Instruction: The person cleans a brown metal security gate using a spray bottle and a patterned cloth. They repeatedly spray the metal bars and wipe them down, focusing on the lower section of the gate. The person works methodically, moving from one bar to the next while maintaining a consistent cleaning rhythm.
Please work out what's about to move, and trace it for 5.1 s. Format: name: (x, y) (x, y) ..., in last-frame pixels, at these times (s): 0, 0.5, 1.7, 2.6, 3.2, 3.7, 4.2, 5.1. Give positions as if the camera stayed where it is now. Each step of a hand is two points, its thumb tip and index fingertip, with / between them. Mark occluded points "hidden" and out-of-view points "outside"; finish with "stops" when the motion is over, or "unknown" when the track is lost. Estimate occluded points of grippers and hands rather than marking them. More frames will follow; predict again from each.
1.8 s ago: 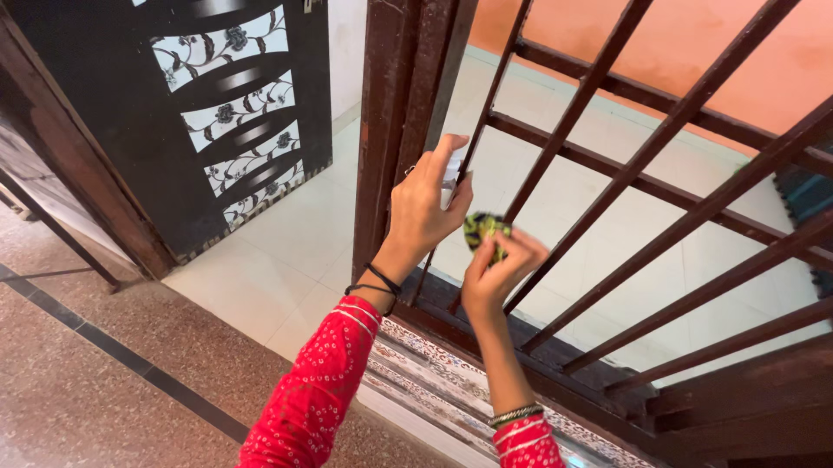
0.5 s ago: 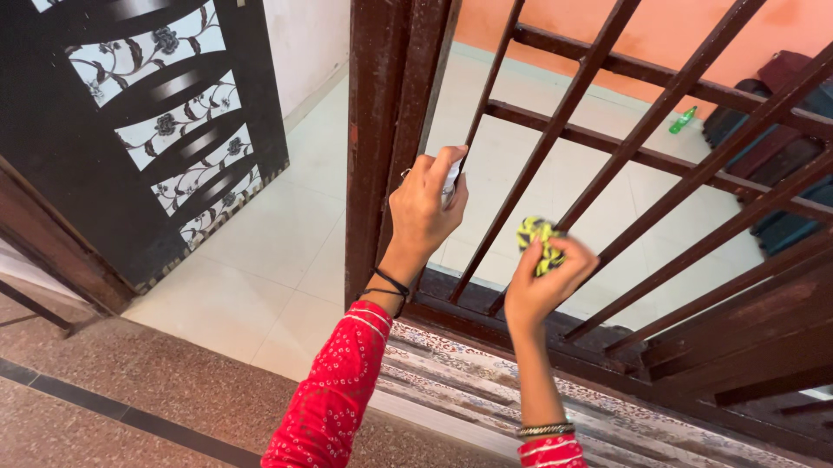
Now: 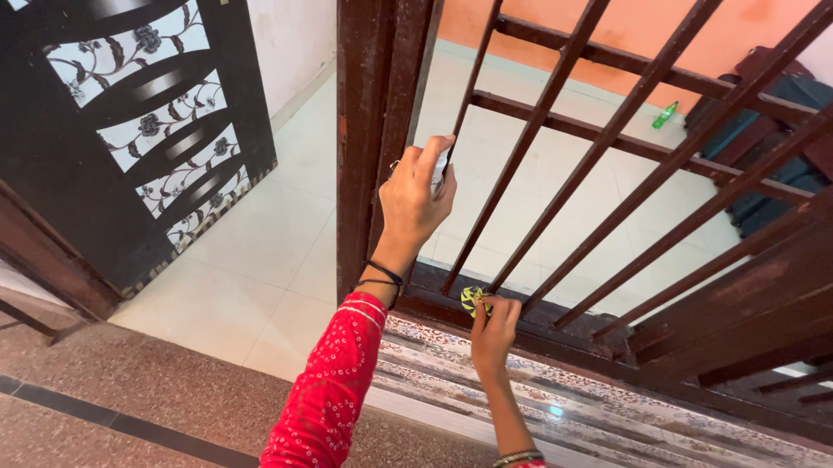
clear spray bottle with white nozzle: (439, 172) (435, 172) (429, 172) (416, 176) (416, 177) (413, 175) (417, 175) (409, 178)
yellow and black patterned cloth: (474, 300) (638, 182) (530, 313) (590, 288) (616, 336) (744, 248) (643, 302) (697, 205)
left hand: (448, 163)/(448, 134) (445, 161)/(442, 132) (446, 159)/(437, 130) (441, 161)/(422, 129) (443, 162)/(419, 131) (440, 161)/(415, 129) (442, 159)/(420, 133) (435, 162)/(412, 137)
right hand: (479, 303)/(488, 302) (635, 178)/(671, 178) (534, 317)/(545, 313) (584, 289)/(591, 280) (615, 346)/(621, 328) (742, 243)/(748, 236) (641, 301)/(648, 297) (687, 199)/(694, 190)

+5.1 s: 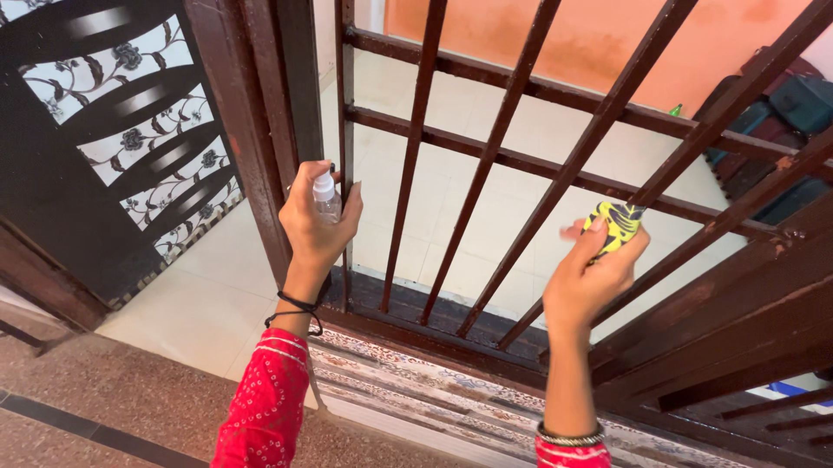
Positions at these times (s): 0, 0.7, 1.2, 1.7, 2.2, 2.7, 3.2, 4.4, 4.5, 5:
clear spray bottle with white nozzle: (327, 202) (327, 200) (325, 204) (326, 204) (327, 202) (403, 383) (446, 395) (656, 342) (621, 331) (591, 327)
yellow and black patterned cloth: (613, 226) (533, 315) (506, 352) (532, 226) (468, 328) (463, 360) (465, 402) (455, 208) (461, 220) (477, 207)
left hand: (358, 184)/(322, 162) (358, 184)/(324, 160) (354, 187)/(321, 164) (354, 187)/(319, 164) (358, 186)/(327, 160) (437, 377)/(421, 320) (454, 402)/(455, 376) (468, 219)/(457, 198) (466, 235)/(459, 214) (469, 223)/(464, 186)
right hand: (602, 221)/(611, 211) (523, 308)/(526, 310) (499, 352)/(532, 338) (512, 224)/(526, 212) (457, 328)/(469, 326) (464, 370)/(461, 341) (456, 432)/(440, 402) (623, 323)/(661, 308) (599, 321)/(629, 302) (562, 314)/(585, 307)

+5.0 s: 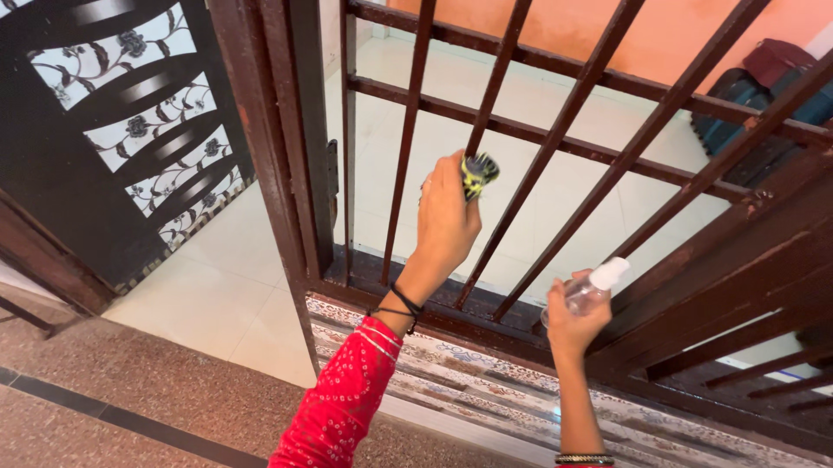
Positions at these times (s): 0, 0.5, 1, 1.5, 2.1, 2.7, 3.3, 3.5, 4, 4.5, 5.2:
yellow and black patterned cloth: (476, 174) (446, 264) (396, 261) (427, 144) (422, 180) (393, 282) (382, 267) (387, 264) (390, 276) (418, 285) (417, 284)
left hand: (469, 190)/(465, 154) (442, 278)/(438, 251) (393, 270)/(396, 243) (451, 179)/(407, 118) (424, 189)/(412, 161) (380, 293)/(386, 272) (382, 287)/(385, 267) (384, 275)/(389, 255) (377, 284)/(386, 258) (387, 295)/(408, 280) (410, 304)/(421, 277)
right hand: (556, 282)/(577, 275) (547, 286)/(581, 281) (549, 287)/(584, 282) (552, 286)/(588, 282) (552, 284)/(593, 276) stops

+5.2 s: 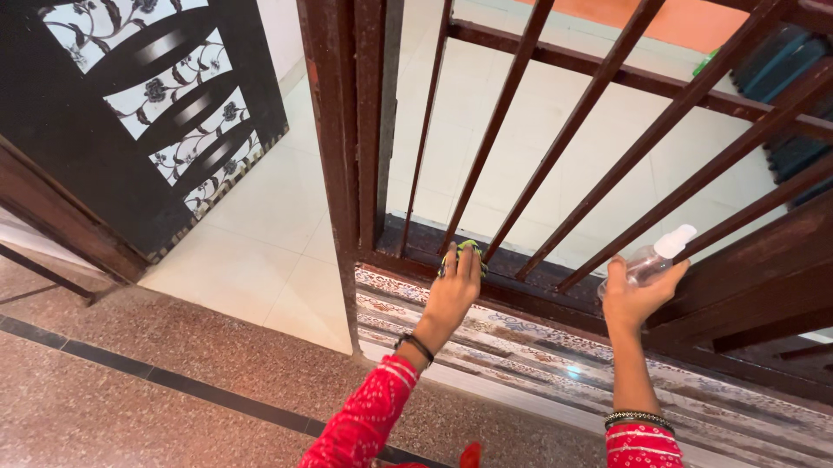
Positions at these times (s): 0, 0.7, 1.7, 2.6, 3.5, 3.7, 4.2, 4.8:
clear spray bottle with white nozzle: (646, 263) (645, 265) (658, 286) (651, 317) (650, 325) (731, 335) (769, 260) (744, 256)
yellow and black patterned cloth: (467, 256) (495, 268) (508, 262) (557, 266) (553, 294) (570, 306) (593, 283) (595, 290)
left hand: (460, 277)/(472, 249) (483, 290)/(495, 271) (508, 282)/(511, 264) (553, 278)/(558, 263) (545, 309)/(556, 300) (559, 316)/(575, 310) (589, 296)/(595, 286) (587, 308)/(598, 292)
right hand: (618, 259)/(671, 246) (617, 261)/(666, 246) (628, 285)/(652, 259) (628, 325)/(627, 283) (622, 328)/(641, 291) (691, 314)/(733, 295) (732, 251)/(779, 215) (710, 257)/(752, 225)

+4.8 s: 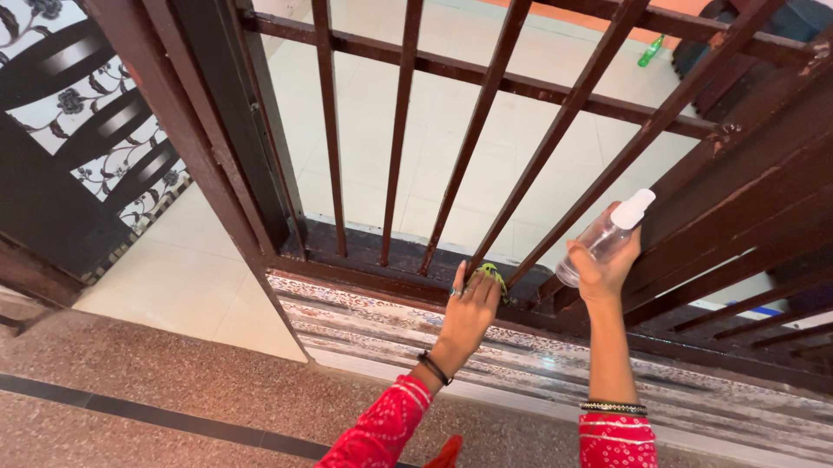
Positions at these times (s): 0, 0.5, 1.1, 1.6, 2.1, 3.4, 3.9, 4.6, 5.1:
yellow and black patterned cloth: (493, 279) (536, 291) (537, 296) (383, 275) (351, 244) (378, 288) (300, 242) (304, 232) (299, 242)
left hand: (487, 298)/(495, 282) (527, 305)/(534, 290) (524, 306)/(529, 295) (372, 284)/(385, 271) (359, 264)/(359, 255) (366, 304)/(371, 286) (290, 247)/(290, 231) (300, 250)/(302, 235) (303, 255)/(301, 239)
right hand: (575, 241)/(608, 209) (572, 246)/(600, 216) (570, 244)/(590, 233) (573, 244)/(590, 237) (564, 241)/(581, 233) (580, 241)/(600, 227) (582, 244)/(602, 230) (581, 248)/(598, 241) (579, 246)/(603, 227)

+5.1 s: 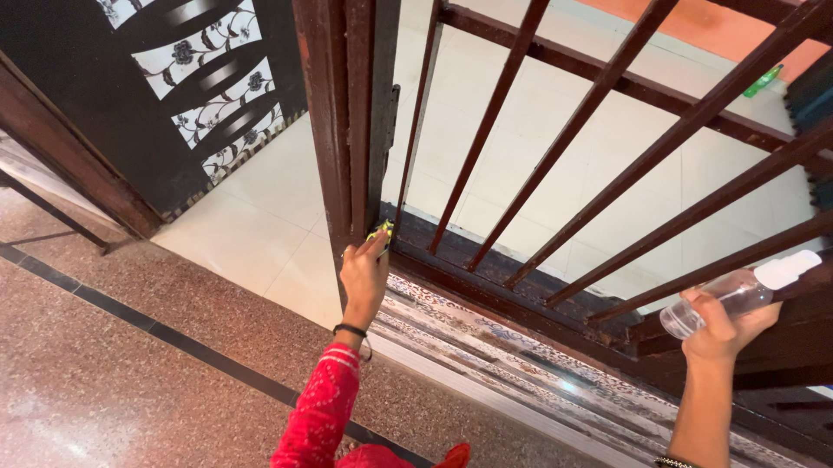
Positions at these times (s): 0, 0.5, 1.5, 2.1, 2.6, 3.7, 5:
yellow and black patterned cloth: (383, 235) (380, 245) (421, 234) (459, 258) (457, 256) (499, 267) (552, 289)
left hand: (383, 249)/(385, 233) (382, 254)/(382, 240) (419, 246)/(425, 234) (453, 276)/(456, 267) (463, 270)/(465, 260) (500, 288)/(506, 271) (535, 307)/(547, 283)

